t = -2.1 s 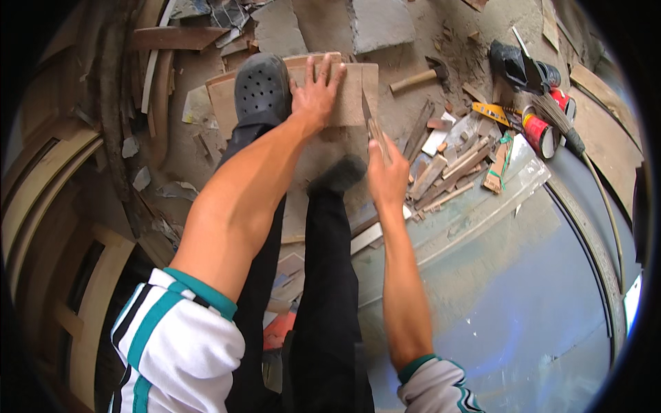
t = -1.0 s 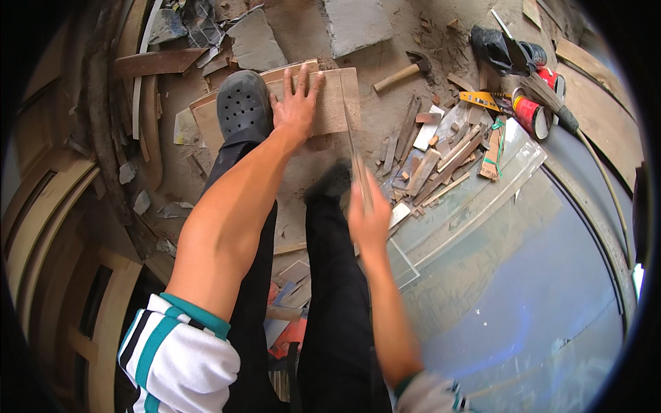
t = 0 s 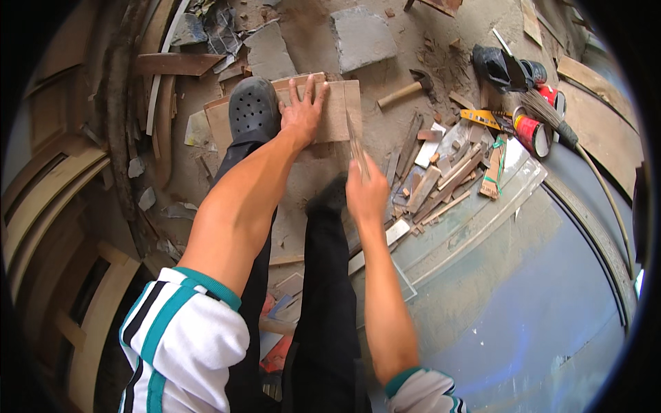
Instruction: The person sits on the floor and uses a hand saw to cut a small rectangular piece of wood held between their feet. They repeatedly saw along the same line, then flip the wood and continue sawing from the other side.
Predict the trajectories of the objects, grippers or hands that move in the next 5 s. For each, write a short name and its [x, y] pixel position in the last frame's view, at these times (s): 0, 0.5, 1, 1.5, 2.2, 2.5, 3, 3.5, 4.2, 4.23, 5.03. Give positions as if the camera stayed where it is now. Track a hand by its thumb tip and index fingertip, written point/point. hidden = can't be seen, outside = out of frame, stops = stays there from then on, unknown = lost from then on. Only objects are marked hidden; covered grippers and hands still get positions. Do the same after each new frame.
hand saw with wooden handle: [354, 145] [356, 183] [360, 201] [358, 195] [357, 191] [357, 154] [356, 178] [357, 214] [359, 172] [358, 184] [355, 180]
right hand: [356, 163]/[363, 153] [359, 217]/[369, 199] [365, 237]/[373, 218] [362, 232]/[370, 214] [365, 230]/[371, 213] [362, 173]/[368, 162] [362, 211]/[372, 196] [361, 251]/[368, 232] [363, 198]/[373, 186] [362, 213]/[372, 199] [357, 207]/[367, 192]

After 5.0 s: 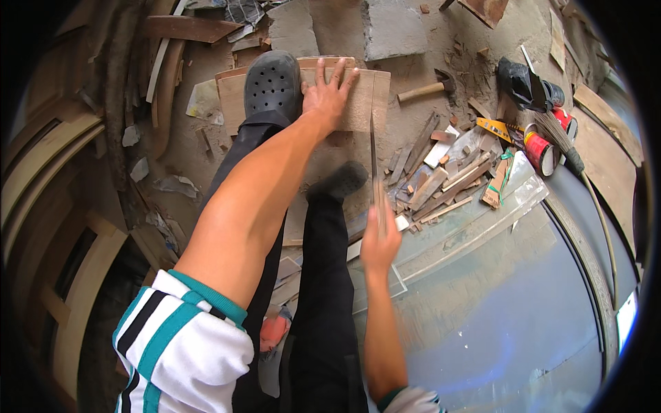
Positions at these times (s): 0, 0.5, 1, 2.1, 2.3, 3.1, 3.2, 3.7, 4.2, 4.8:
hand saw with wooden handle: [376, 176] [378, 190] [378, 204] [374, 164] [378, 184] [378, 190] [378, 156] [373, 153] [373, 172] [376, 202]
right hand: [376, 205]/[385, 190] [380, 228]/[391, 209] [376, 229]/[385, 210] [368, 191]/[383, 178] [369, 216]/[384, 198] [372, 220]/[386, 201] [371, 178]/[381, 166] [369, 174]/[382, 164] [366, 205]/[382, 189] [369, 231]/[385, 212]

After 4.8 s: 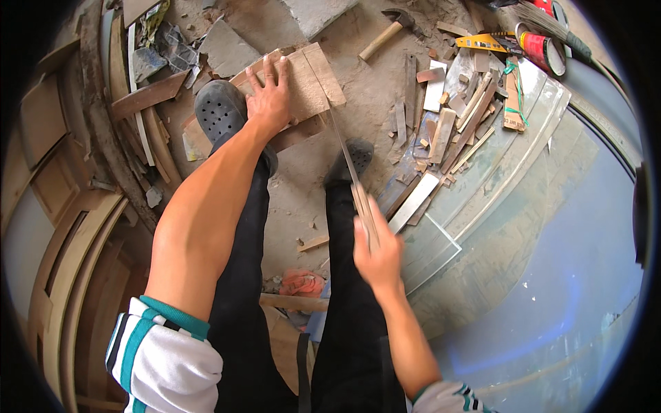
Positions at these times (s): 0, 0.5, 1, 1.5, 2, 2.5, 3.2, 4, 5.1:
hand saw with wooden handle: [354, 178] [346, 140] [345, 129] [341, 130] [377, 170] [400, 209] [408, 209] [417, 205] [346, 191]
light plywood board: [260, 103] [260, 103] [260, 103] [260, 103] [260, 103] [260, 103] [260, 103] [256, 108] [269, 124]
right hand: [357, 211]/[369, 184] [351, 176]/[360, 155] [349, 154]/[357, 137] [350, 166]/[360, 147] [379, 221]/[390, 204] [401, 258]/[409, 242] [415, 260]/[419, 243] [425, 256]/[431, 239] [357, 239]/[369, 220]

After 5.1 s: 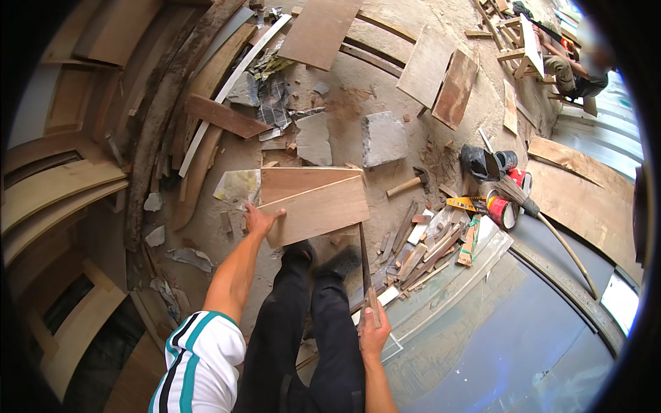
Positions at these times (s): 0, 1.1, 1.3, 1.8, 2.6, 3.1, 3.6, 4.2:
hand saw with wooden handle: [367, 277] [392, 144] hidden hidden hidden hidden hidden [414, 242]
light plywood board: [313, 210] [414, 187] [434, 168] [465, 183] [435, 265] [379, 242] [342, 230] [317, 209]
darker brown plywood board: [320, 30] [320, 30] [320, 30] [330, 21] [334, 212] [316, 206] [287, 189] [328, 200]
left hand: [282, 210]/[252, 201] [349, 161]/[346, 180] [322, 95]/[323, 114] [315, 46]/[308, 53] [292, 220]/[290, 197] [281, 191]/[268, 181] [314, 203]/[296, 179] [282, 169]/[265, 176]
right hand: [368, 308]/[374, 298] [402, 210]/[400, 213] [428, 204]/[428, 207] [465, 213]/[465, 214] [434, 288]/[434, 289] [392, 274]/[401, 266] [362, 254]/[369, 241] [402, 247]/[404, 258]

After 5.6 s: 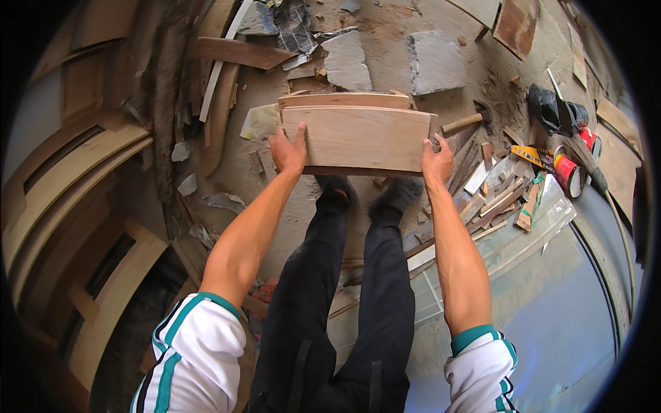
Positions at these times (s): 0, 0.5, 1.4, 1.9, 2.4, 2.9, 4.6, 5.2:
hand saw with wooden handle: hidden hidden hidden hidden [452, 157] [468, 168] [467, 174] [465, 164]
left hand: [305, 125]/[283, 128] [307, 124]/[286, 123] [306, 124]/[284, 121] [301, 125]/[279, 121] [360, 129]/[352, 101] [363, 128]/[357, 104] [364, 132]/[358, 108] [296, 111]/[272, 107]
right hand: [427, 139]/[434, 136] [423, 144]/[430, 141] [424, 145]/[430, 139] [419, 149]/[429, 141] [403, 170]/[427, 163] [382, 170]/[422, 162] [373, 172]/[423, 165] [386, 163]/[433, 159]

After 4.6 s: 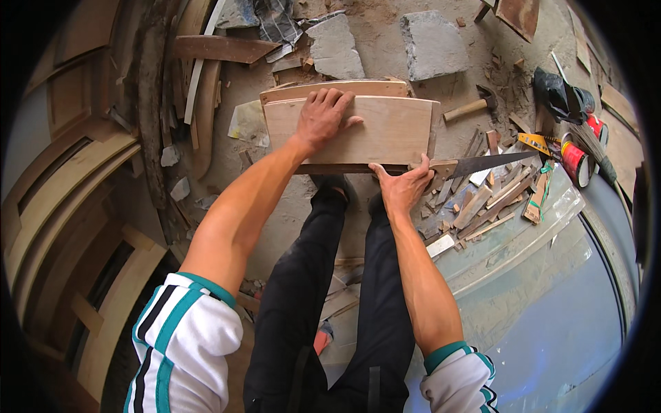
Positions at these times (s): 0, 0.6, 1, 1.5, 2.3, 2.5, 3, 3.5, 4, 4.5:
hand saw with wooden handle: [475, 164] [472, 153] [474, 150] [473, 149] [471, 148] [472, 149] [477, 146] [467, 146] [456, 174] [450, 187]
left hand: [358, 121]/[350, 95] [282, 102]/[255, 100] [277, 109]/[268, 116] [280, 108]/[267, 115] [278, 109]/[267, 113] [282, 109]/[268, 115] [277, 108]/[260, 115] [380, 127]/[339, 75] [399, 154]/[366, 88] [397, 156]/[370, 91]
right hand: [371, 165]/[426, 155] [385, 154]/[437, 148] [391, 153]/[429, 148] unknown

